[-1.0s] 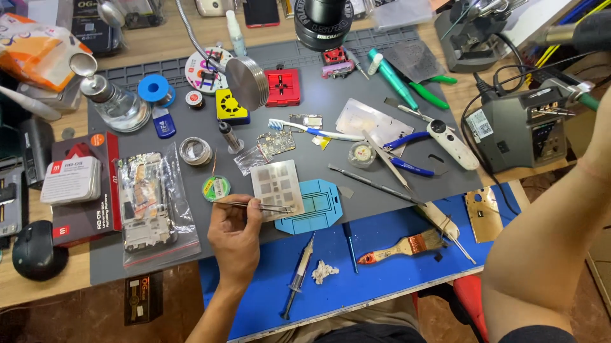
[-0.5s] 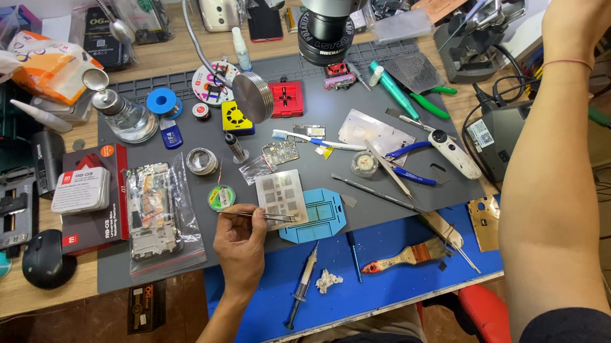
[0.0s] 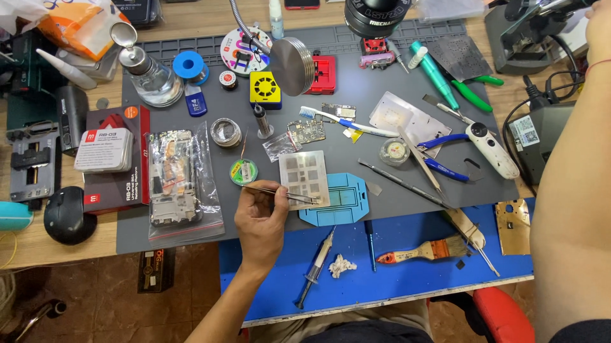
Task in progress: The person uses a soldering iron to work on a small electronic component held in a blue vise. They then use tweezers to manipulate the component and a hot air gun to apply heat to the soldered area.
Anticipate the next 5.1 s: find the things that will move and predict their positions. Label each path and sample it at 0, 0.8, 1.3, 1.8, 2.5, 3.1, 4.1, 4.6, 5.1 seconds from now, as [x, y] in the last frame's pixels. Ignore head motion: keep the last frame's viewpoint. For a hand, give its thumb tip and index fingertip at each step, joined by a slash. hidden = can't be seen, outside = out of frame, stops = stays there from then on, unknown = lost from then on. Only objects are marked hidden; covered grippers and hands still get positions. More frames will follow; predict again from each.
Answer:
hot air gun: [568, 5] outside [572, 2] outside hidden hidden hidden hidden hidden
long silver tweezers: [419, 159] [419, 159] [419, 159] [419, 159] [416, 155] [405, 169] [379, 191] stops
right hand: [582, 3]/outside outside outside [584, 30]/[599, 13] [423, 174]/[433, 174] [382, 186]/[394, 165] [354, 194]/[363, 191] stops

